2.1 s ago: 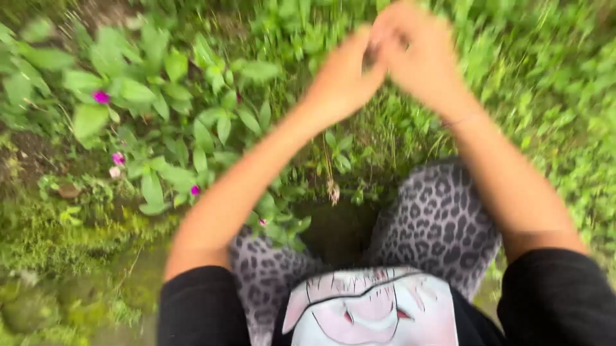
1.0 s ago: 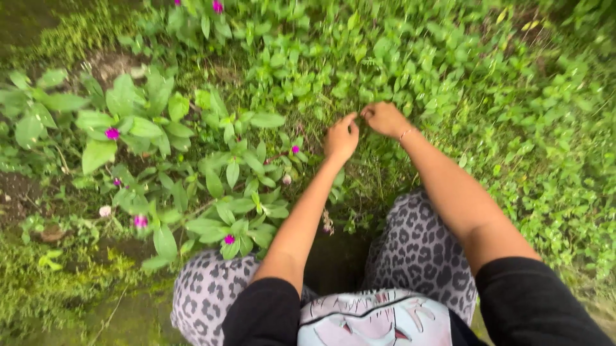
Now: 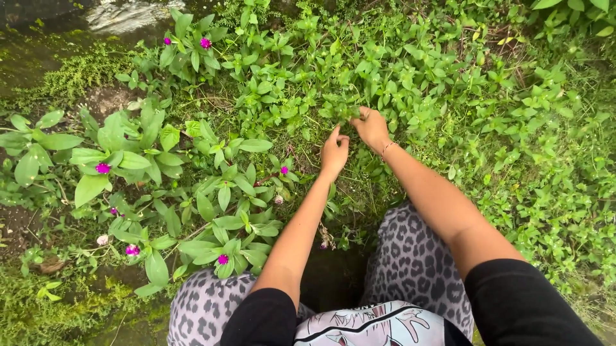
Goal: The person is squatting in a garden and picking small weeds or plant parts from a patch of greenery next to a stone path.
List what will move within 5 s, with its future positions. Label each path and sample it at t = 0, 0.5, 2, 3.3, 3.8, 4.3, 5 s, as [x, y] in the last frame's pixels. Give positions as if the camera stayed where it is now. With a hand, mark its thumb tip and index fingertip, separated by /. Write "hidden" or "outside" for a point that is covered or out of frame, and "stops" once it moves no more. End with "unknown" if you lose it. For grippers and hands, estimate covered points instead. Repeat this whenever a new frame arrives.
left hand: [347, 139]/[341, 126] [342, 133]/[341, 116] [339, 134]/[336, 131] [370, 125]/[365, 116] [367, 123]/[374, 114] stops
right hand: [350, 121]/[347, 120] [352, 111]/[346, 108] [350, 128]/[340, 112] [378, 99]/[374, 100] [378, 104]/[372, 106] [374, 102]/[369, 103] [377, 97]/[372, 98]

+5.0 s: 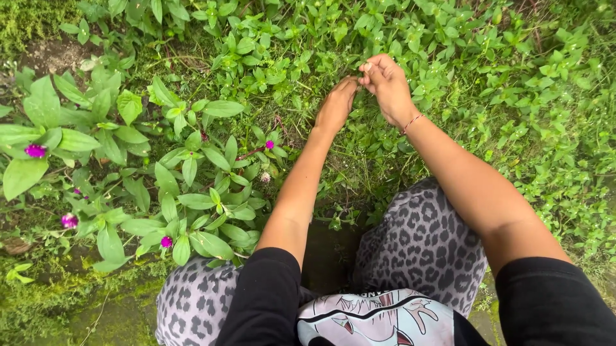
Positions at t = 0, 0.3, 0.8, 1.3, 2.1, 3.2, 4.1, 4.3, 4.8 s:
leafy weed sprig: [348, 77] [333, 70] [368, 31] [352, 59] [327, 69] [313, 42] [138, 328] [156, 317] [164, 320]
left hand: [353, 94]/[361, 84] [351, 95]/[356, 87] [347, 87]/[352, 82] [333, 63]/[341, 59] [317, 66]/[321, 69] [303, 52]/[309, 44] [151, 336]/[145, 334] [176, 331]/[173, 331] outside
right hand: [366, 65]/[361, 67] [368, 57]/[365, 62] [383, 28]/[383, 33] [365, 46]/[355, 39] [348, 51]/[324, 78] [318, 84]/[311, 82] [158, 319]/[152, 321] [176, 313]/[168, 315] outside

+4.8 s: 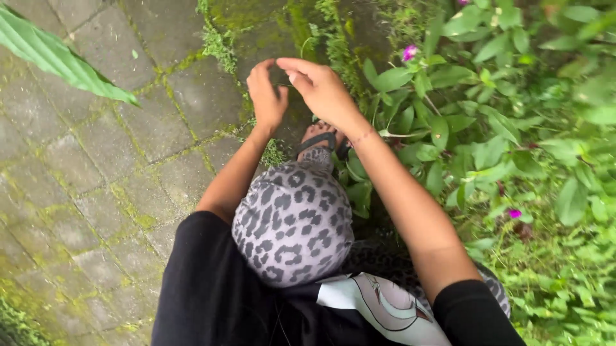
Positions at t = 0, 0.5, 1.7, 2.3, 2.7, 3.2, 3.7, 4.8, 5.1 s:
left hand: [277, 88]/[273, 63] [310, 173]/[311, 167] [401, 258]/[401, 263] [420, 165]/[450, 152] [422, 161]/[447, 149] [466, 199]/[507, 177] [462, 194]/[487, 167] [504, 214]/[534, 210] [528, 226]/[555, 230]
right hand: [292, 75]/[278, 60] [337, 220]/[328, 216] outside [430, 228]/[431, 210] [473, 251]/[471, 229] [416, 237]/[452, 214] [540, 201]/[538, 194] [526, 224]/[528, 223] [524, 229]/[526, 226]

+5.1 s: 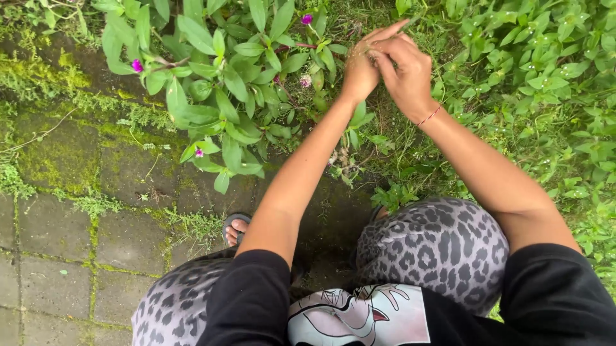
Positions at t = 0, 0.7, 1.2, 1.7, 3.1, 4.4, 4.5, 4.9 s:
thin green grass stem: hidden [392, 39] [387, 39] [385, 52] [233, 199] [186, 183] stops
left hand: [395, 44]/[406, 21] [383, 46]/[387, 39] [375, 46]/[379, 40] [370, 61]/[375, 55] [200, 203]/[209, 194] [260, 210]/[262, 211] [267, 211]/[270, 214] [355, 178]/[354, 189]
right hand: [373, 49]/[369, 46] [409, 26]/[395, 26] [398, 34]/[396, 30] [396, 46]/[393, 45] [267, 186]/[264, 185] [288, 183]/[291, 192] [298, 166]/[292, 177] [386, 37]/[373, 38]

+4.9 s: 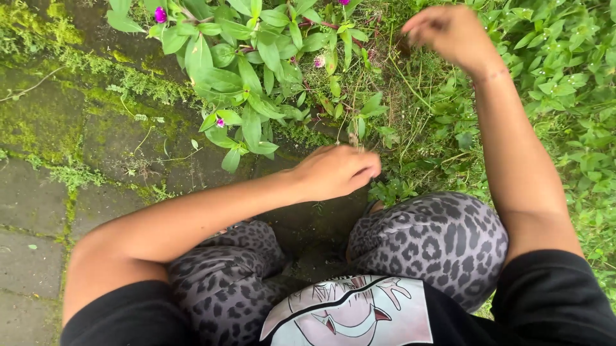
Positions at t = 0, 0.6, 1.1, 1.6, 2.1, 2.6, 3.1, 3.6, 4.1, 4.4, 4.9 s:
tiny weed sprig: hidden hidden hidden hidden [385, 44] [340, 125] [284, 159] [186, 171] hidden hidden hidden
left hand: [372, 171]/[370, 182] [407, 120]/[419, 119] [389, 91]/[399, 87] [389, 84]/[401, 78] [373, 69]/[381, 68] [330, 112]/[339, 105] [277, 156]/[272, 158] [180, 164]/[182, 164] [167, 158]/[152, 168] [253, 178]/[250, 193] [346, 183]/[349, 184]
right hand: [416, 33]/[403, 33] outside outside/[390, 15] [409, 4]/[401, 3] [385, 34]/[385, 40] [342, 120]/[339, 126] [335, 106]/[330, 112] [284, 180]/[282, 183] [297, 176]/[288, 176] [328, 125]/[314, 120] [401, 58]/[390, 57]

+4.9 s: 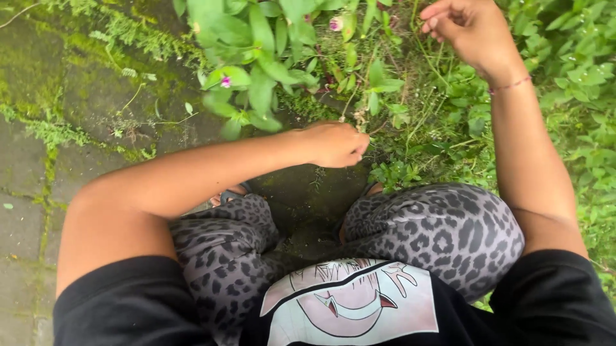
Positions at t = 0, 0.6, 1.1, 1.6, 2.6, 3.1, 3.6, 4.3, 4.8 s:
left hand: [357, 155]/[358, 157] [360, 150]/[361, 154] [356, 150]/[356, 156] [348, 122]/[348, 132] [357, 72]/[359, 60] [262, 145]/[247, 156] [190, 126]/[190, 141] [355, 58]/[379, 30] [353, 53]/[365, 16]
right hand: [434, 19]/[422, 17] [370, 8]/outside [361, 10]/[360, 7] [390, 13]/[387, 14] [354, 68]/[357, 67] [385, 24]/[376, 32] [410, 14]/outside [388, 56]/[364, 30] outside

